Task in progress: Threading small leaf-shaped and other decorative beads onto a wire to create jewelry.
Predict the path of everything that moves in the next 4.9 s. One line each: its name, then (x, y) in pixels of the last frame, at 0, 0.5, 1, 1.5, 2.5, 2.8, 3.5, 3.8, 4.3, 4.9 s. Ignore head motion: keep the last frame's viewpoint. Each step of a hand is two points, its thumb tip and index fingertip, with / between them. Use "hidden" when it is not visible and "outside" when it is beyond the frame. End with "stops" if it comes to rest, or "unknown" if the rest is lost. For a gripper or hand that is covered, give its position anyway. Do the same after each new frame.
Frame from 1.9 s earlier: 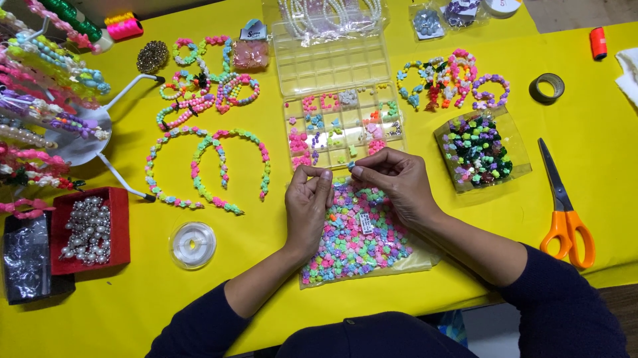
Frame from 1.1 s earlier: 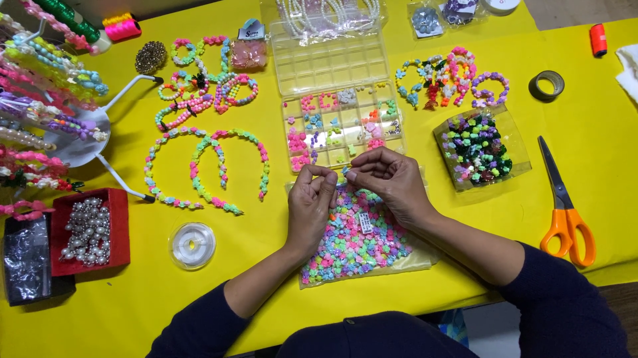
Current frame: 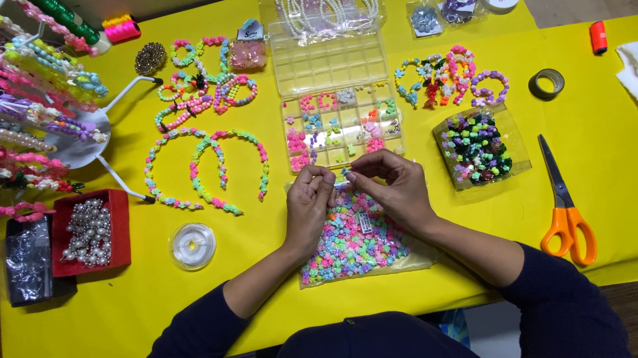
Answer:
small light blue bead: (346, 172) (358, 159) (348, 171) (349, 169) (348, 172) (347, 172) (350, 167) (363, 168) (349, 167) (349, 168)
left hand: (331, 173)/(334, 177) (327, 173)/(330, 174) (335, 175)/(339, 179) (336, 177)/(338, 177) (340, 177)/(340, 177) (337, 176)/(338, 177) (329, 174)/(330, 175) (321, 171)/(323, 171) (316, 169)/(316, 168) (312, 169)/(312, 168)
right hand: (349, 179)/(351, 165) (358, 167)/(357, 161) (347, 177)/(346, 172) (347, 174)/(345, 166) (349, 174)/(348, 172) (348, 176)/(347, 173) (350, 173)/(349, 174) (361, 170)/(368, 174) (354, 171)/(349, 160) (353, 173)/(351, 161)

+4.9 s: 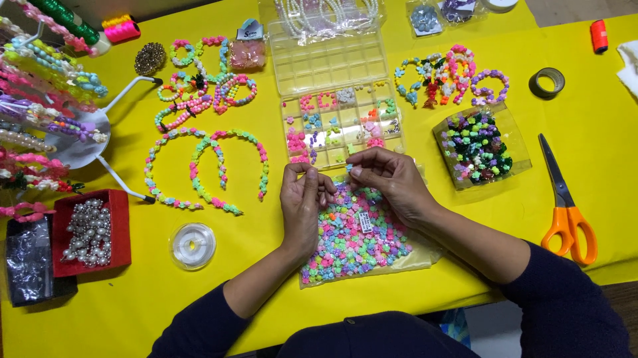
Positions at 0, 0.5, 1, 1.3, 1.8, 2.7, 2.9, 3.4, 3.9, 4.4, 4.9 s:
thin clear beading wire: (327, 171) (328, 172) (329, 173) (327, 173) (327, 173) (331, 174) (333, 177) (338, 178) (340, 177) (349, 173) (366, 193)
left hand: (311, 169)/(312, 168) (312, 168)/(312, 169) (315, 170)/(315, 170) (312, 170)/(312, 170) (312, 170)/(312, 170) (319, 171)/(318, 171) (324, 173)/(323, 174) (328, 174)/(327, 176) (324, 173)/(326, 173) (318, 167)/(320, 168) (327, 196)/(326, 194)
right hand: (352, 173)/(350, 160) (352, 174)/(350, 164) (351, 176)/(348, 164) (351, 176)/(349, 164) (350, 176)/(349, 164) (349, 176)/(347, 164) (346, 180)/(346, 165) (348, 176)/(348, 172) (356, 175)/(357, 172) (382, 159)/(382, 159) (422, 186)/(420, 184)

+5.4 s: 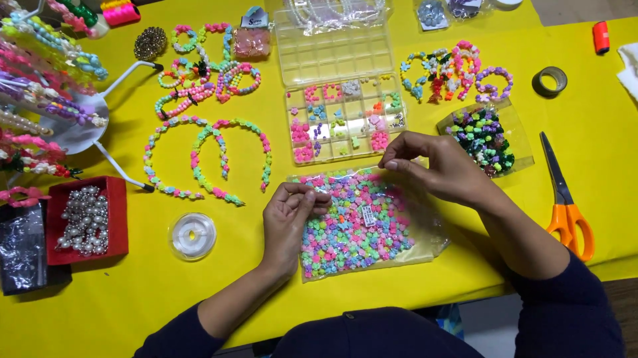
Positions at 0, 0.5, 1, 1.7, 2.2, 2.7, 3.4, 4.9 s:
thin clear beading wire: (344, 181) (328, 187) (322, 192) (322, 194) (322, 194) (319, 194) (324, 194) (325, 196)
tiny pale bead: hidden hidden hidden (339, 122) (320, 189) (320, 191) (327, 186) (326, 188)
left hand: (311, 192)/(312, 189) (308, 190)/(312, 184) (306, 190)/(313, 194) (311, 194)/(318, 194) (318, 195)/(325, 198) (313, 196)/(314, 185) (321, 198)/(324, 201) (322, 198)/(326, 204)
right hand: (388, 165)/(384, 162) (392, 142)/(386, 137) (343, 109)/(347, 111) (339, 123)/(339, 122) (322, 190)/(318, 185) (321, 195)/(323, 194) (333, 186)/(329, 178) (329, 191)/(324, 180)

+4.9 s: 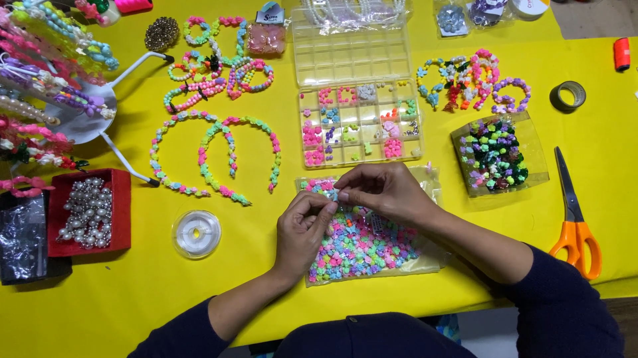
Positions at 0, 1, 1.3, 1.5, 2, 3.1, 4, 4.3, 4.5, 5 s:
thin clear beading wire: (335, 201) (337, 201) (341, 196) (344, 191) (333, 186) (333, 181) (354, 206) (363, 236) (351, 211) (343, 194)
left hand: (332, 203)/(335, 209) (332, 204)/(335, 209) (332, 207)/(334, 207) (335, 211)/(337, 209) (332, 207)/(329, 181) (298, 185)/(308, 186) (312, 209)/(322, 213) (325, 241)/(331, 245) (319, 206)/(325, 210) (317, 195)/(325, 194)
right hand: (340, 197)/(335, 185) (339, 194)/(339, 191) (346, 178)/(344, 177) (353, 165)/(350, 163) (339, 179)/(334, 179) (368, 168)/(369, 172) (406, 200)/(398, 202) (409, 223)/(407, 228) (391, 201)/(382, 209) (381, 184)/(370, 183)

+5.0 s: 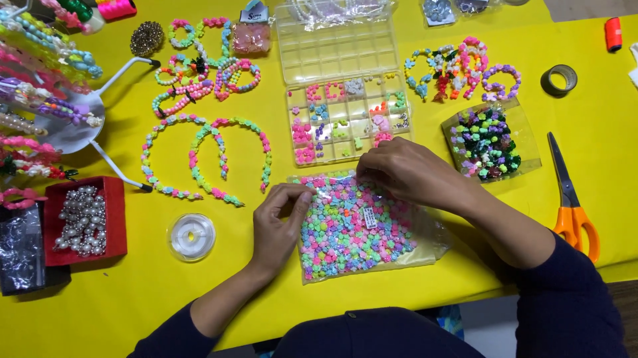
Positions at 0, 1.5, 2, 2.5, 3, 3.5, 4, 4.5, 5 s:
thin clear beading wire: (334, 191) (331, 197) (326, 188) (324, 187) (328, 190) (328, 200) (322, 197) (326, 195) (335, 197)
left hand: (307, 193)/(316, 192) (319, 197)/(321, 195) (317, 188)/(317, 192) (314, 188)/(322, 192) (321, 194)/(327, 199) (333, 207)/(334, 209) (321, 199)/(325, 191) (321, 197)/(324, 198) (334, 204)/(336, 206)
right hand: (372, 179)/(360, 179) (419, 94)/(421, 90) (399, 94)/(396, 110) (388, 108)/(391, 104) (336, 195)/(329, 189) (326, 201)/(322, 199) (327, 201)/(327, 201) (334, 193)/(330, 188) (343, 189)/(336, 179)

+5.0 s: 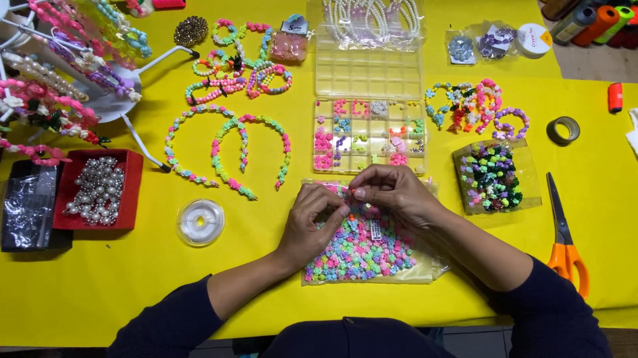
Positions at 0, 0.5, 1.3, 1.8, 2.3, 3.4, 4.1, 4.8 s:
thin clear beading wire: (348, 202) (348, 204) (344, 205) (347, 198) (356, 192) (349, 186) (350, 187) (349, 197)
left hand: (347, 208)/(348, 211) (347, 208)/(347, 211) (346, 205)/(346, 208) (339, 201)/(347, 190) (342, 208)/(353, 195) (329, 182)/(335, 183) (334, 182)/(340, 176) (349, 201)/(351, 193)
right hand: (357, 195)/(351, 185) (353, 196)/(348, 187) (347, 207)/(344, 191) (356, 199)/(356, 193) (366, 188)/(366, 184) (384, 183)/(378, 181) (387, 191)/(378, 190) (365, 206)/(357, 201)

